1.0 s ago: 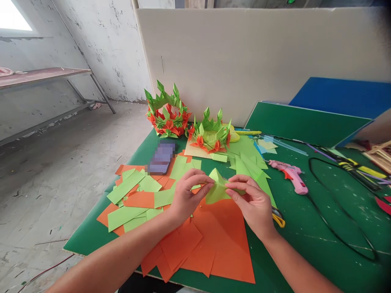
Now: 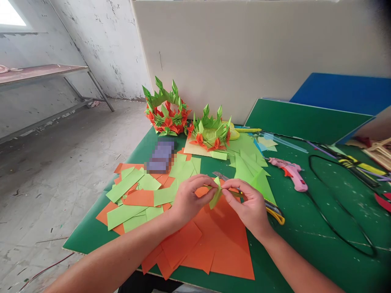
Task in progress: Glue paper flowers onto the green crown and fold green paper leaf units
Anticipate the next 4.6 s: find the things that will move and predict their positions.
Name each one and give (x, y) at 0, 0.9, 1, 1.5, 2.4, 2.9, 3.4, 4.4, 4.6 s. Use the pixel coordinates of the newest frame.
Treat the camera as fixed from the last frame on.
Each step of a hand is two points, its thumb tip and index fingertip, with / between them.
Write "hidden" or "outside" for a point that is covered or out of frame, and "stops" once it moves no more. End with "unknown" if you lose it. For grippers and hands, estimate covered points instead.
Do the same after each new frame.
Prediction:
light green folded paper leaf unit: (216, 191) (219, 201) (219, 201) (221, 202) (212, 195) (213, 194) (212, 199) (215, 193) (216, 196)

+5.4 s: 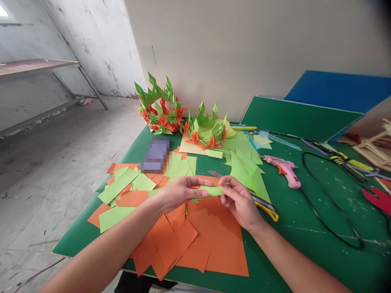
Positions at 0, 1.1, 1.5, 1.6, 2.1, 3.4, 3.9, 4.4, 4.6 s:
right hand: (222, 183)/(221, 186) (218, 189)/(220, 182) (219, 189)/(218, 181) (220, 189)/(219, 180) (220, 188)/(219, 187) (217, 188)/(215, 186) (216, 188)/(215, 189) stops

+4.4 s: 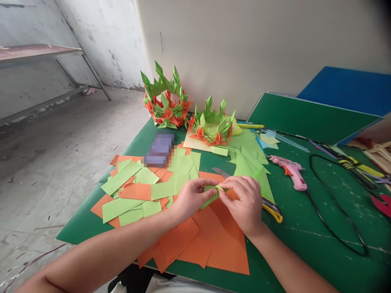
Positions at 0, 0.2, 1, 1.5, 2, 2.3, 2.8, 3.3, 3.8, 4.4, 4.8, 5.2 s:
light green folded paper leaf unit: (214, 191) (215, 191) (210, 190) (210, 189) (214, 184) (213, 189) (215, 184) (213, 186) (211, 185) stops
left hand: (220, 191)/(219, 185) (219, 190)/(218, 185) (217, 188)/(216, 183) (218, 191)/(217, 182) (217, 187)/(209, 177) (221, 192)/(210, 179) (216, 183)/(207, 175) (215, 183)/(209, 178) (213, 179)/(204, 177) (210, 176)/(209, 176) (212, 178)/(210, 175) (214, 181)/(211, 176)
right hand: (222, 187)/(222, 188) (222, 188)/(221, 188) (223, 192)/(213, 184) (225, 194)/(213, 185) (224, 190)/(219, 179) (221, 189)/(221, 193) (220, 186)/(217, 187) (220, 186)/(220, 192) (217, 193)/(221, 185) (218, 194)/(220, 192) (215, 197)/(217, 191) (218, 194)/(217, 195)

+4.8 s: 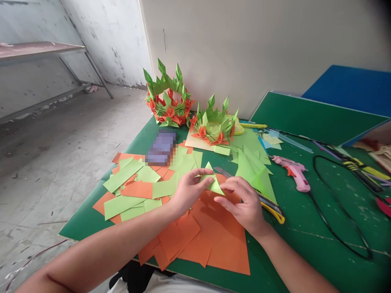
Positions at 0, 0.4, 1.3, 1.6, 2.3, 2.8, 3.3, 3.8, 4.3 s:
left hand: (215, 177)/(212, 174) (217, 180)/(214, 176) (214, 185)/(215, 174) (214, 187)/(218, 177) (215, 188)/(222, 179) (216, 186)/(218, 177) (216, 188)/(220, 180) (219, 189)/(220, 184) (220, 189)/(221, 187)
right hand: (218, 196)/(220, 191) (220, 193)/(219, 194) (222, 189)/(219, 190) (222, 188)/(220, 191) (221, 190)/(219, 192) (221, 187)/(224, 191) stops

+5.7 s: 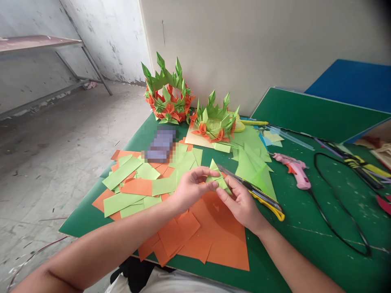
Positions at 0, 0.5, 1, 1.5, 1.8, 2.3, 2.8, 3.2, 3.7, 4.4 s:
light green folded paper leaf unit: (217, 177) (218, 179) (225, 179) (221, 178) (223, 179) (219, 185) (218, 185) (217, 184) (218, 189) (219, 188)
left hand: (221, 182)/(218, 176) (222, 186)/(221, 181) (222, 185)/(215, 175) (221, 182)/(217, 185) (214, 169)/(215, 173) (220, 180)/(219, 178) (221, 182)/(219, 179) (220, 185)/(218, 176) (221, 181)/(218, 185) (221, 182)/(221, 182)
right hand: (218, 189)/(223, 195) (224, 183)/(231, 198) (228, 180)/(233, 191) (224, 185)/(224, 185) (229, 184)/(229, 185) (233, 179)/(234, 168) (232, 178)/(231, 174) (230, 184)/(228, 180) (227, 187)/(225, 185) (229, 185)/(226, 181)

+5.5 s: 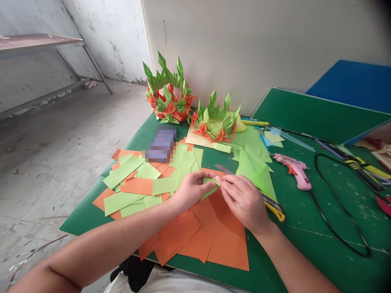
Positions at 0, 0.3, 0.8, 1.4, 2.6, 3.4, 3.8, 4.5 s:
left hand: (220, 181)/(215, 179) (220, 180)/(216, 177) (220, 180)/(211, 173) (219, 184)/(212, 175) (215, 177)/(214, 178) (222, 184)/(214, 180) (217, 177)/(209, 173) (218, 181)/(211, 176)
right hand: (224, 187)/(213, 178) (225, 188)/(213, 177) (228, 184)/(223, 175) (222, 186)/(223, 187) (221, 186)/(223, 183) (221, 187)/(223, 184) (222, 184)/(224, 185) (225, 184)/(223, 189)

